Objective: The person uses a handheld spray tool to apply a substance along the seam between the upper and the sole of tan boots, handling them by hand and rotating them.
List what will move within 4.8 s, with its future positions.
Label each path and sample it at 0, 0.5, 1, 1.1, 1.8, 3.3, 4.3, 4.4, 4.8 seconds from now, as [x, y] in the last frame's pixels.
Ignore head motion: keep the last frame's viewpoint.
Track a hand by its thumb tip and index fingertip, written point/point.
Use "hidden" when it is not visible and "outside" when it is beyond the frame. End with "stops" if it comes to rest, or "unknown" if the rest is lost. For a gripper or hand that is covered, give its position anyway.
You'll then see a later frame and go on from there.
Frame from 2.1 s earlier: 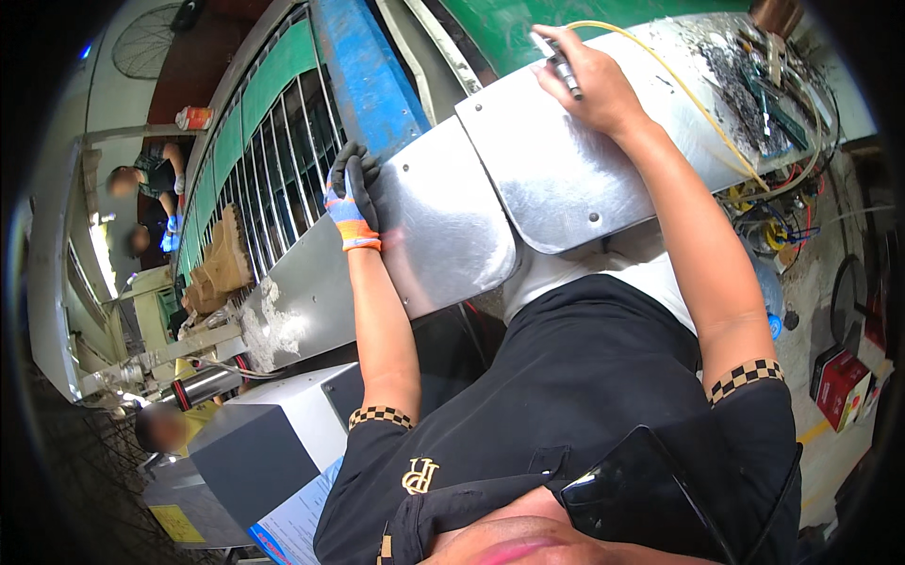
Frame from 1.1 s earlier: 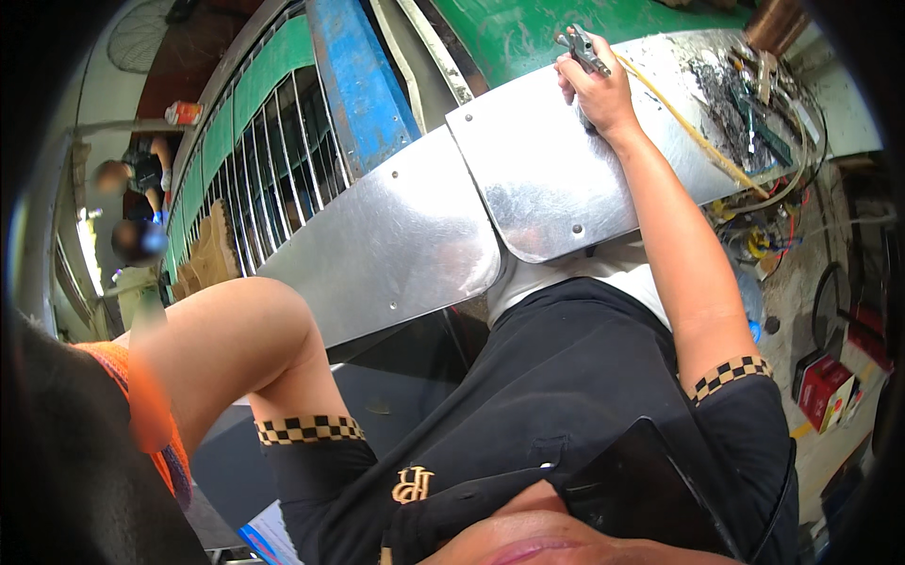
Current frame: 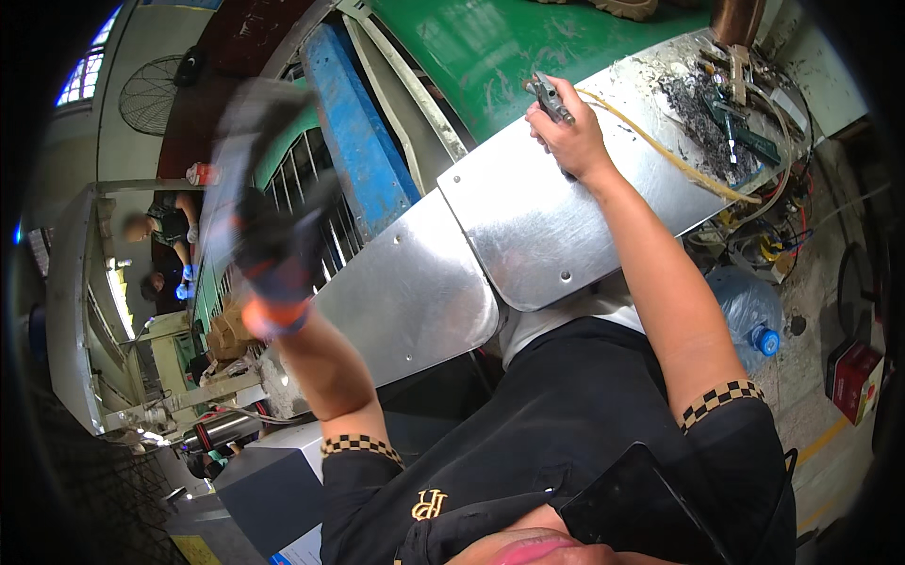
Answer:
metal spray tool with yellow hose: [549, 99] [553, 99] [554, 99] [553, 99] [549, 101] [564, 95] [527, 124] [525, 124] [514, 123]
tan boot: [229, 328] [229, 328] [229, 328] [229, 328] [229, 328] [229, 328] [255, 272] [254, 269] [297, 245]
left hand: [362, 194]/[331, 127] [433, 233]/[416, 209] [432, 230]/[415, 206] [432, 231]/[414, 207] [429, 232]/[412, 207] [389, 246]/[371, 225] [233, 287]/[241, 292] [234, 279]/[243, 285] [243, 286]/[248, 264]
right hand: [530, 108]/[533, 85] [533, 110]/[536, 84] [531, 109]/[536, 86] [532, 109]/[536, 88] [530, 109]/[536, 90] [541, 107]/[545, 80] [506, 134]/[509, 101] [506, 133]/[508, 99] [495, 132]/[496, 103]

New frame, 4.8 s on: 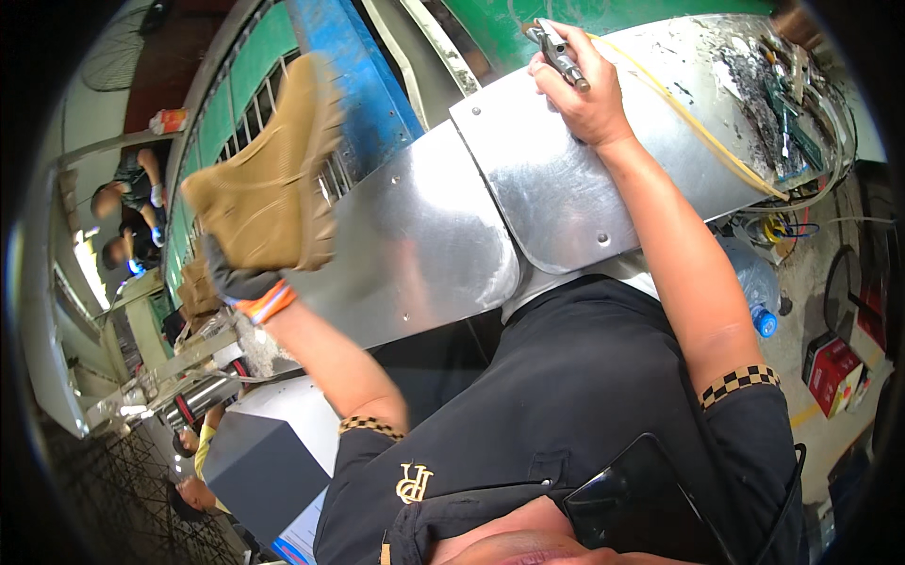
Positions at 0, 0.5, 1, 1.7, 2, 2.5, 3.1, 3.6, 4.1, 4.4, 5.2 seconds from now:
metal spray tool with yellow hose: [557, 55] [768, 154] [769, 204] [725, 113] [676, 154] [639, 188] [631, 188] [579, 182] [603, 203] [620, 227] [706, 264]
tan boot: [271, 191] [600, 199] [628, 228] [572, 150] [516, 133] [468, 140] [452, 146] [435, 165] [536, 169] [558, 184] [674, 254]
left hand: [208, 246]/[213, 218] [348, 129]/[387, 106] outside outside outside [250, 35]/outside [287, 151]/[322, 110] [371, 275]/[396, 255] [492, 281]/[534, 285] [507, 277]/[547, 281] [564, 226]/[638, 244]
right hand: [534, 62]/[536, 29] [755, 145]/[757, 110] [755, 204]/[754, 161] [699, 140]/[648, 25] [655, 167]/[628, 87] [628, 203]/[613, 148] [614, 191]/[607, 153] [561, 184]/[557, 150] [585, 203]/[577, 166] [606, 232]/[588, 198] [689, 266]/[679, 236]

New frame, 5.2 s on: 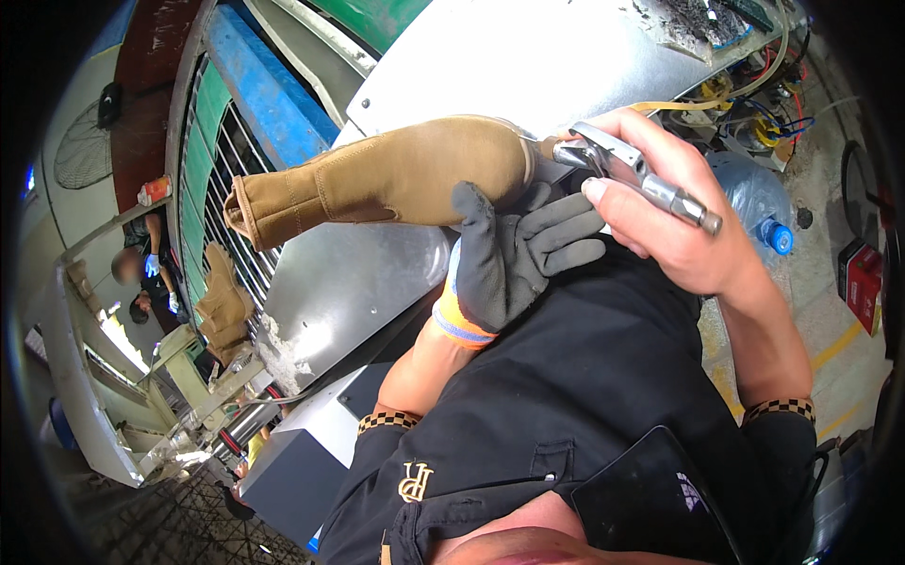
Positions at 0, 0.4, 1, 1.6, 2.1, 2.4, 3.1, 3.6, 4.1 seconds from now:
metal spray tool with yellow hose: [625, 172] [569, 201] [496, 33] [511, 19] [457, 10] [511, 65] [557, 9] [572, 9] [454, 50]
tan boot: [396, 177] [378, 157] [344, 146] [355, 165] [351, 168] [351, 169] hidden hidden hidden
left hand: [447, 184]/[564, 176] [413, 127]/[546, 106] [252, 220]/[210, 167] [257, 211]/[270, 176] [257, 202]/[273, 167] [255, 202]/[265, 166] unknown
right hand: [598, 181]/[578, 150] [559, 206]/[546, 145] [466, 49]/[454, 35] [484, 39]/[472, 33] [429, 25]/[437, 43] [486, 76]/[484, 80] [543, 11]/outside [556, 11]/outside [428, 67]/[429, 38]

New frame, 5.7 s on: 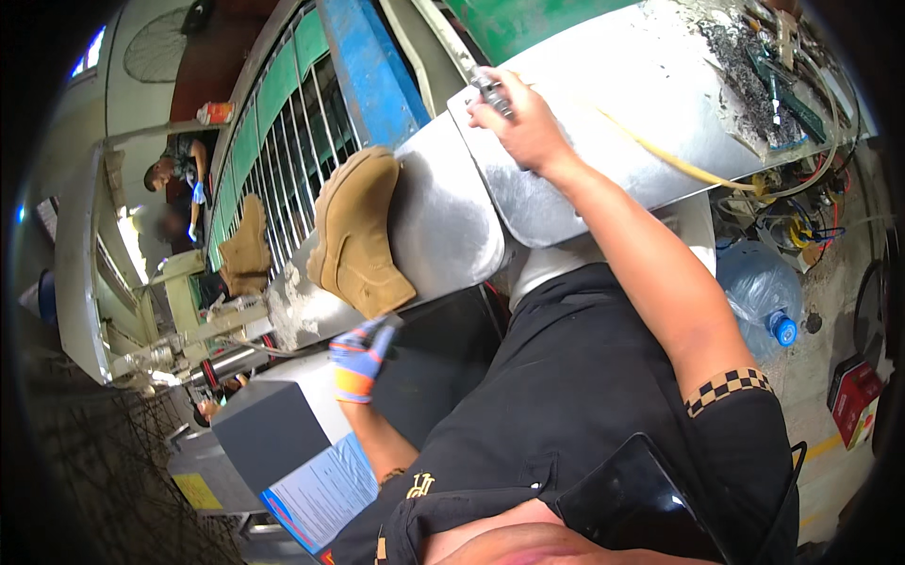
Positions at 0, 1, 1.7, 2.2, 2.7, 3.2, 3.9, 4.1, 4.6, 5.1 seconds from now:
metal spray tool with yellow hose: [491, 93] [673, 129] [476, 40] [533, 144] [557, 172] [546, 178] [509, 187] [511, 201] [535, 223] [623, 226]
tan boot: [356, 237] [431, 201] [416, 145] [398, 142] [398, 148] [390, 162] [398, 191] [411, 187] [432, 179] [468, 178]
left hand: [373, 319]/[360, 306] [276, 221]/[252, 111] [299, 76]/[289, 5] [273, 80]/[333, 23] [275, 81]/[327, 51] [285, 149]/[324, 114] [370, 282]/[403, 276] [395, 287]/[435, 283] [423, 271]/[480, 267] [481, 234]/[565, 249]
right hand: [474, 104]/[477, 78] [648, 142]/[623, 80] [441, 68]/outside [513, 163]/[496, 112] [546, 192]/[524, 144] [532, 188]/[521, 144] [498, 195]/[490, 152] [502, 207]/[490, 165] [523, 230]/[509, 194] [601, 239]/[585, 212]

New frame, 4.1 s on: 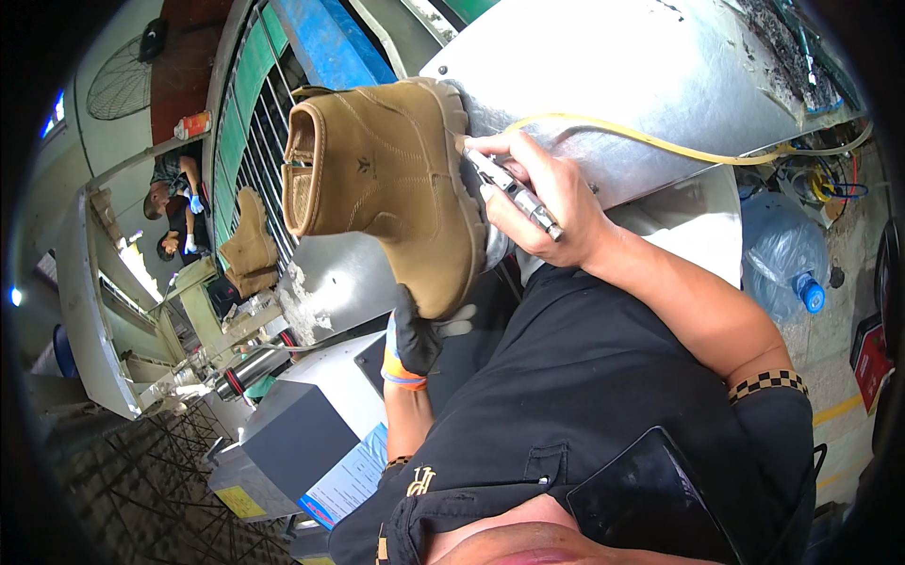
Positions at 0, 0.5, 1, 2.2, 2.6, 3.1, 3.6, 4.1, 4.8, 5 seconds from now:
metal spray tool with yellow hose: [509, 185] [540, 208] [646, 210] [652, 233] [625, 113] [663, 32] [676, 40] [685, 27] [448, 92] [455, 94]
tan boot: [392, 181] [403, 171] [435, 165] [471, 190] [438, 189] [420, 143] hidden hidden hidden hidden
tan boot: [247, 240] [247, 240] [247, 240] [247, 240] [247, 240] [247, 240] [247, 240] [247, 240] [262, 212] [256, 220]
left hand: [396, 285]/[440, 271] [421, 270]/[485, 252] [478, 228]/[578, 228] [517, 331]/[522, 216] [354, 249]/[327, 183] [292, 138]/[305, 85] unknown
right hand: [499, 194]/[478, 145] [526, 220]/[505, 177] [621, 227]/[599, 193] [638, 245]/[633, 184] [595, 136]/[584, 113] [642, 41]/[646, 9] [661, 40]/[662, 2] [631, 28]/[626, 5] [436, 110]/[432, 94] [444, 113]/[430, 81]

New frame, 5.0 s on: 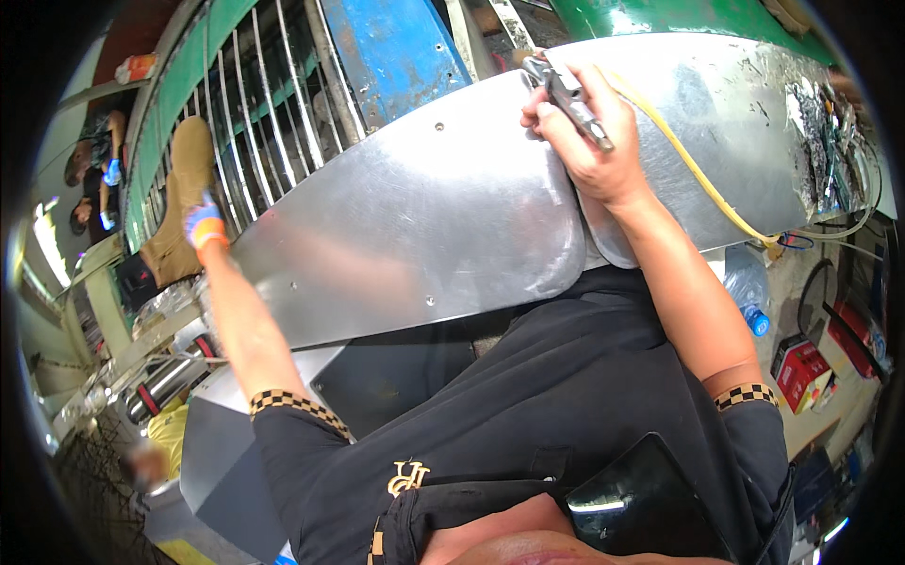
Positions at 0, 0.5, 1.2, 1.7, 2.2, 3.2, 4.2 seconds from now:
metal spray tool with yellow hose: [566, 97] [587, 83] [798, 209] [830, 292] [828, 169] [698, 234] [639, 214]
tan boot: [185, 195] [343, 259] [467, 363] [767, 318] [757, 250] [601, 185] [423, 163]
left hand: [202, 193]/[193, 214] [384, 337]/[359, 325] [301, 294]/[167, 257] unknown
right hand: [543, 112]/[538, 70] [567, 101]/[556, 63] [793, 202]/[805, 173] [818, 319]/[835, 221] [814, 186]/[822, 89] [690, 252]/[676, 191] [629, 221]/[634, 166]

